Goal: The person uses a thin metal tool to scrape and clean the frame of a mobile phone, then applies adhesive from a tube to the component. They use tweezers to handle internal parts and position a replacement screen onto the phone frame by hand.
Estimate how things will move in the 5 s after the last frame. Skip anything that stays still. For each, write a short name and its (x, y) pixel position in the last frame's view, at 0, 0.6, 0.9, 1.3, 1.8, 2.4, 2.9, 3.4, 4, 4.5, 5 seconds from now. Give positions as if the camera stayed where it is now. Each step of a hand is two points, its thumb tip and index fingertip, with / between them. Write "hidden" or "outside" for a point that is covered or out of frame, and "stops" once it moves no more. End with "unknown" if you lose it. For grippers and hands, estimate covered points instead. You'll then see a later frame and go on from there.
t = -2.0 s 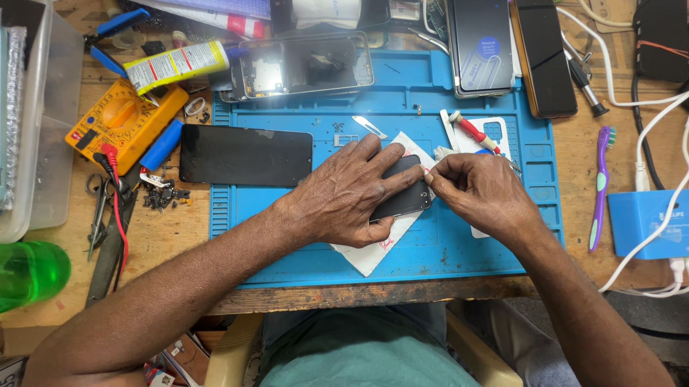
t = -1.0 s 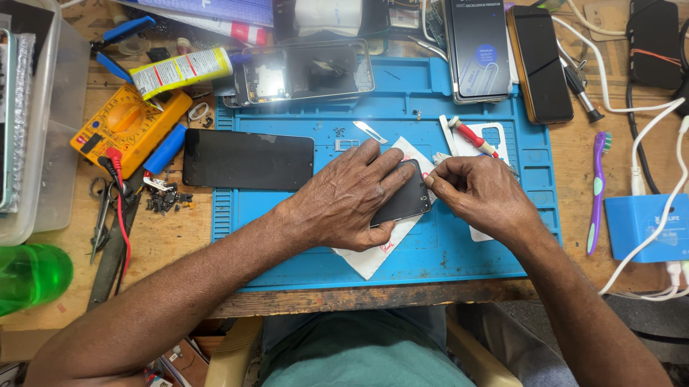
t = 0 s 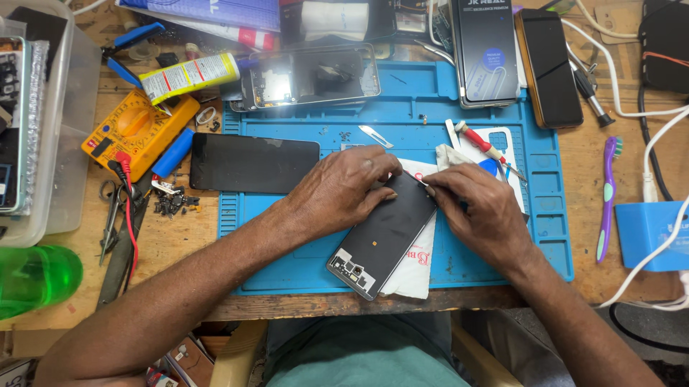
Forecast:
black phone screen assembly: (384, 234) (383, 236) (383, 235) (383, 234) (382, 234) (383, 235) (382, 235) (397, 211) stops
left hand: (394, 198)/(395, 177) (394, 201)/(406, 181) (386, 193)/(410, 177) (383, 193)/(407, 174) (382, 192)/(406, 175) (383, 189)/(409, 175) (404, 207)/(401, 170) (385, 235)/(409, 175) (380, 236)/(420, 189) stops
right hand: (431, 193)/(428, 179) (434, 202)/(424, 184) (434, 202)/(424, 183) (437, 202)/(424, 180) (441, 198)/(431, 178) (438, 204)/(426, 183) (439, 201)/(427, 183) (484, 180)/(478, 161) (437, 186)/(439, 189) (423, 184)/(435, 191) (422, 181)/(432, 191)

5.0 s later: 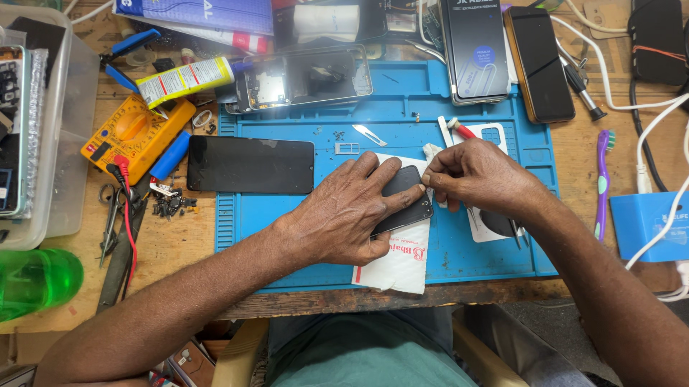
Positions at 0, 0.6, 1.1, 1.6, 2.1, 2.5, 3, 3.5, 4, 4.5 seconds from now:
long flat metal tweezers: (447, 139) (447, 139) (470, 193) (548, 228) (554, 186) (519, 177) (514, 181) (514, 180) (501, 208) (508, 192)
right hand: (420, 180)/(431, 190) (439, 174)/(436, 179) (478, 217)/(482, 198) (597, 270)/(591, 237) (483, 189)/(486, 175) (455, 182)/(453, 171) (450, 183)/(451, 172) (450, 184)/(451, 172) (443, 193)/(448, 181) (444, 190)/(448, 177)

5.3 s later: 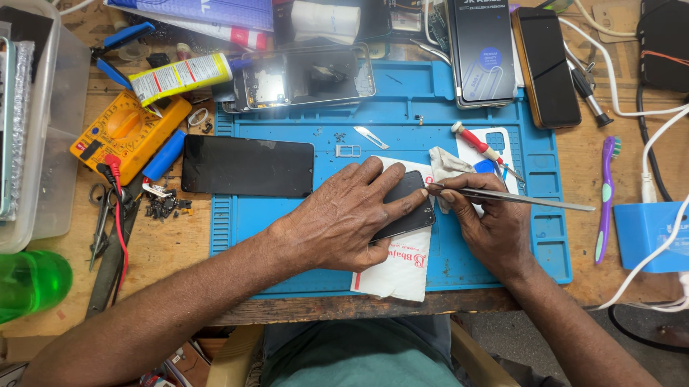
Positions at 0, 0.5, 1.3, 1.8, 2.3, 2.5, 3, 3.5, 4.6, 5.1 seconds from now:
long flat metal tweezers: (512, 198) (515, 199) (511, 198) (515, 194) (515, 199) (517, 201) (519, 201) (522, 204) (523, 205) (553, 194)
right hand: (446, 195)/(449, 182) (449, 196)/(452, 184) (446, 194)/(451, 181) (451, 191)/(454, 182) (448, 193)/(452, 182) (448, 194)/(452, 182) (450, 192)/(454, 181) (455, 195)/(458, 186) (455, 196)/(456, 187) (480, 183)/(479, 177)

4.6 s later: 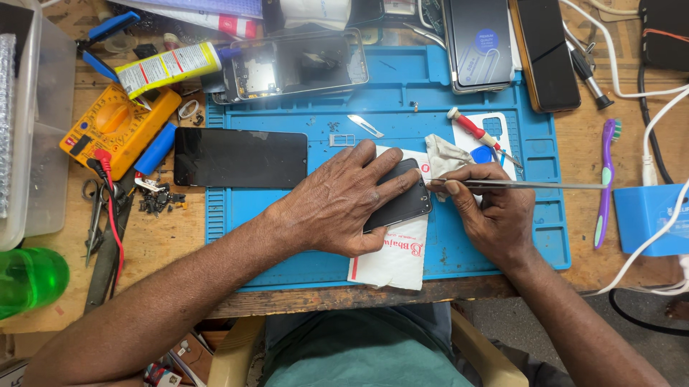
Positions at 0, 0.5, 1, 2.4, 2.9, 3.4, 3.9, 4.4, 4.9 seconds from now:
long flat metal tweezers: (516, 185) (544, 172) (510, 185) (486, 208) stops
left hand: (376, 234)/(411, 173) (375, 235)/(411, 174) (370, 233)/(419, 181) (380, 238)/(409, 171) (378, 239)/(414, 176) (379, 238)/(411, 177) (380, 235)/(400, 163) (404, 132)/(401, 124) (390, 134)/(388, 148)
right hand: (451, 184)/(452, 176) (475, 171)/(475, 164) (491, 219)/(511, 191) (442, 221)/(428, 188) (439, 219)/(424, 187) (441, 222)/(424, 191) (448, 191)/(442, 177) (441, 155)/(425, 147) (410, 141)/(410, 148)

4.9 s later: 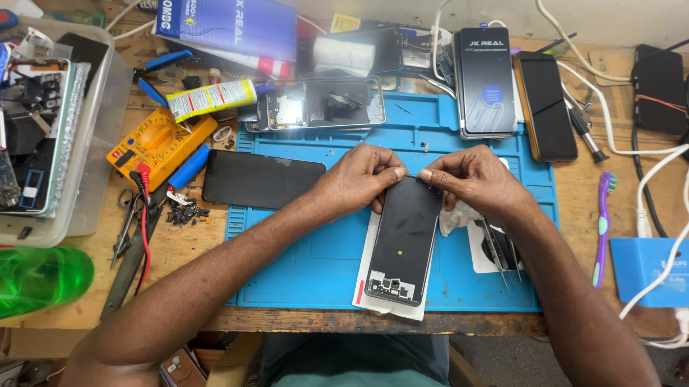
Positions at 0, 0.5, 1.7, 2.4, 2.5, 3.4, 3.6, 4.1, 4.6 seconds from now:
right hand: (422, 178)/(422, 184) (419, 183)/(424, 191) (416, 183)/(424, 190) (416, 184)/(424, 192) (416, 184)/(424, 192) (423, 185)/(425, 190) (422, 186)/(424, 191) (419, 187)/(423, 192) (435, 187)/(431, 186)

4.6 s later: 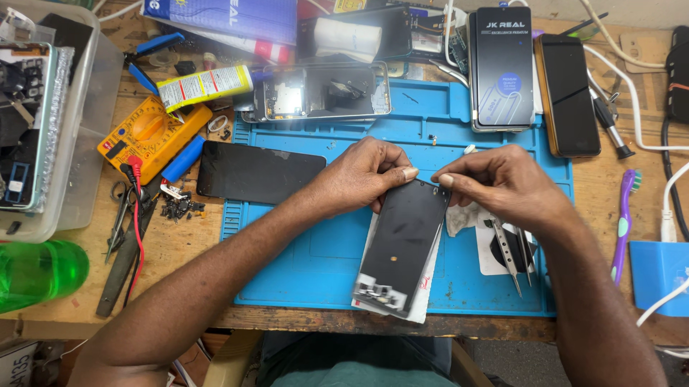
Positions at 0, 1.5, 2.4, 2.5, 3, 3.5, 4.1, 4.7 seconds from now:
black phone screen assembly: (401, 245) (402, 244) (398, 245) (398, 245) (395, 249) (394, 251) (370, 253) (427, 287)
left hand: (417, 173)/(406, 187) (396, 278)/(410, 221) (397, 279)/(406, 224) (397, 280)/(406, 223) (400, 286)/(416, 206) (400, 287)/(418, 211) (373, 233)/(371, 218) (319, 230)/(338, 214)
right hand: (444, 181)/(439, 179) (440, 220)/(442, 212) (436, 217)/(442, 215) (436, 218)/(442, 216) (445, 232)/(441, 218) (439, 240)/(434, 221) (422, 292)/(443, 244) (462, 308)/(467, 246)

